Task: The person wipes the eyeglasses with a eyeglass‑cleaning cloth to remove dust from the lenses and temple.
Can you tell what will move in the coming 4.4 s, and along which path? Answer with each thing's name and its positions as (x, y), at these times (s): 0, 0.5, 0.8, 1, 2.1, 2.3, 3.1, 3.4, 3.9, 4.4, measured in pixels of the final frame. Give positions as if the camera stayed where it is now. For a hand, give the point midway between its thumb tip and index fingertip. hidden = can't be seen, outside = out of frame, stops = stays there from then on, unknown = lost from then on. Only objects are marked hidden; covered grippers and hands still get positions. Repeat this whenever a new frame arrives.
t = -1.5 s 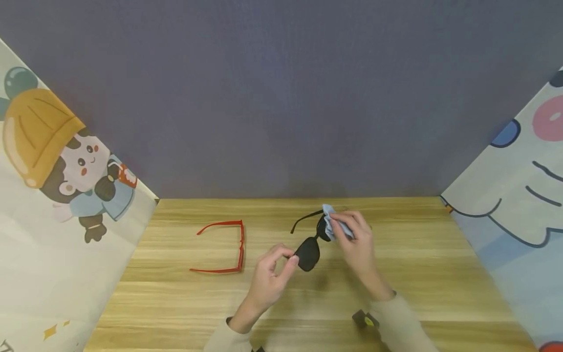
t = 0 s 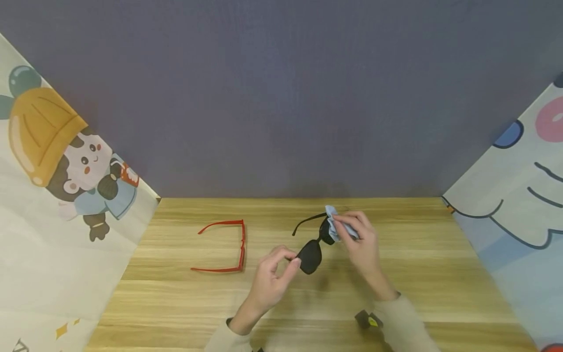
black sunglasses: (318, 241) (317, 241) (319, 244) (320, 245) (312, 230) (312, 229) (312, 230) (316, 222) (318, 224) (326, 226)
light blue cleaning cloth: (337, 225) (338, 225) (336, 226) (332, 229) (312, 241) (312, 242) (304, 251) (310, 237) (307, 242) (313, 245)
left hand: (303, 265) (302, 265) (308, 267) (312, 270) (299, 261) (299, 260) (297, 260) (302, 252) (302, 252) (306, 257)
right hand: (338, 223) (340, 224) (337, 225) (332, 227) (311, 242) (311, 243) (305, 255) (310, 239) (307, 243) (312, 246)

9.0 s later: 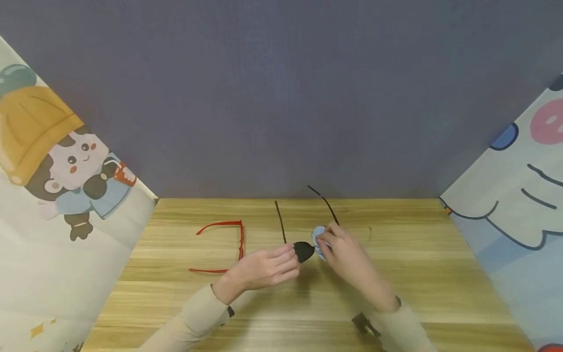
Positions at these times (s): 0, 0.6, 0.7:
light blue cleaning cloth: (320, 242) (334, 236) (334, 236)
right hand: (322, 242) (336, 236) (337, 237)

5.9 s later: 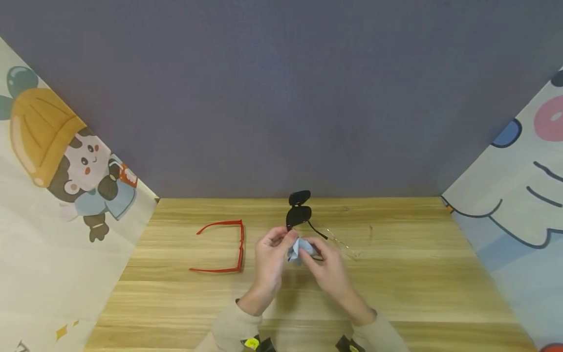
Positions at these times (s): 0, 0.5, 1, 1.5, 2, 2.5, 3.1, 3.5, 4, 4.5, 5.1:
black sunglasses: (300, 209) (295, 206) (283, 206) (299, 202) (287, 194) (295, 208) (292, 208) (285, 206) (281, 209) (303, 222) (315, 235)
light blue cleaning cloth: (301, 249) (302, 252) (307, 260) (304, 240) (315, 246) (302, 254) (305, 256) (312, 259) (320, 248) (332, 218) (331, 218)
left hand: (298, 234) (291, 228) (278, 226) (300, 224) (284, 215) (294, 234) (292, 233) (283, 230) (275, 231) (290, 247) (298, 265)
right hand: (301, 250) (304, 251) (309, 258) (306, 238) (316, 246) (304, 254) (308, 255) (314, 260) (323, 246) (338, 218) (336, 218)

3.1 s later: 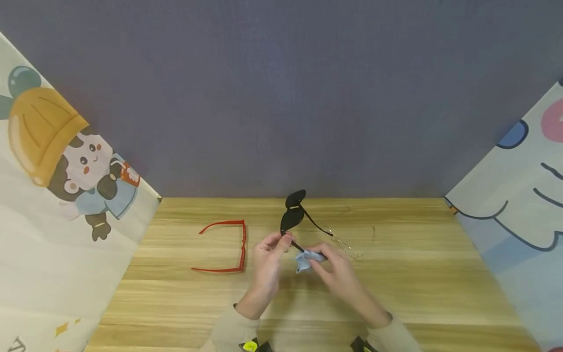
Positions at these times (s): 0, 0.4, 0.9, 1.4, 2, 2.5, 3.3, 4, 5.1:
black sunglasses: (296, 212) (288, 211) (285, 213) (306, 227) (318, 240) (319, 244) (312, 239) (319, 246) (321, 246)
light blue cleaning cloth: (307, 260) (313, 264) (322, 252) (334, 223) (333, 222) (333, 226) (326, 247) (321, 236) (317, 229)
left hand: (295, 238) (286, 234) (278, 235) (293, 252) (301, 270) (302, 274) (299, 267) (307, 273) (308, 274)
right hand: (310, 260) (316, 264) (326, 251) (340, 224) (338, 223) (336, 227) (324, 248) (328, 238) (331, 230)

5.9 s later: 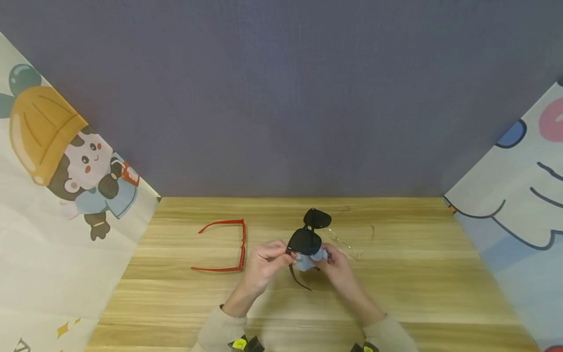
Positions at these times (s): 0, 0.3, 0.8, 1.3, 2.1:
black sunglasses: (311, 233) (312, 232) (306, 228) (305, 237) (304, 245)
light blue cleaning cloth: (310, 259) (323, 250) (343, 242) (353, 243) (356, 244)
left hand: (298, 260) (297, 258) (303, 260) (303, 266) (302, 273)
right hand: (315, 256) (324, 248) (348, 240) (358, 241) (362, 242)

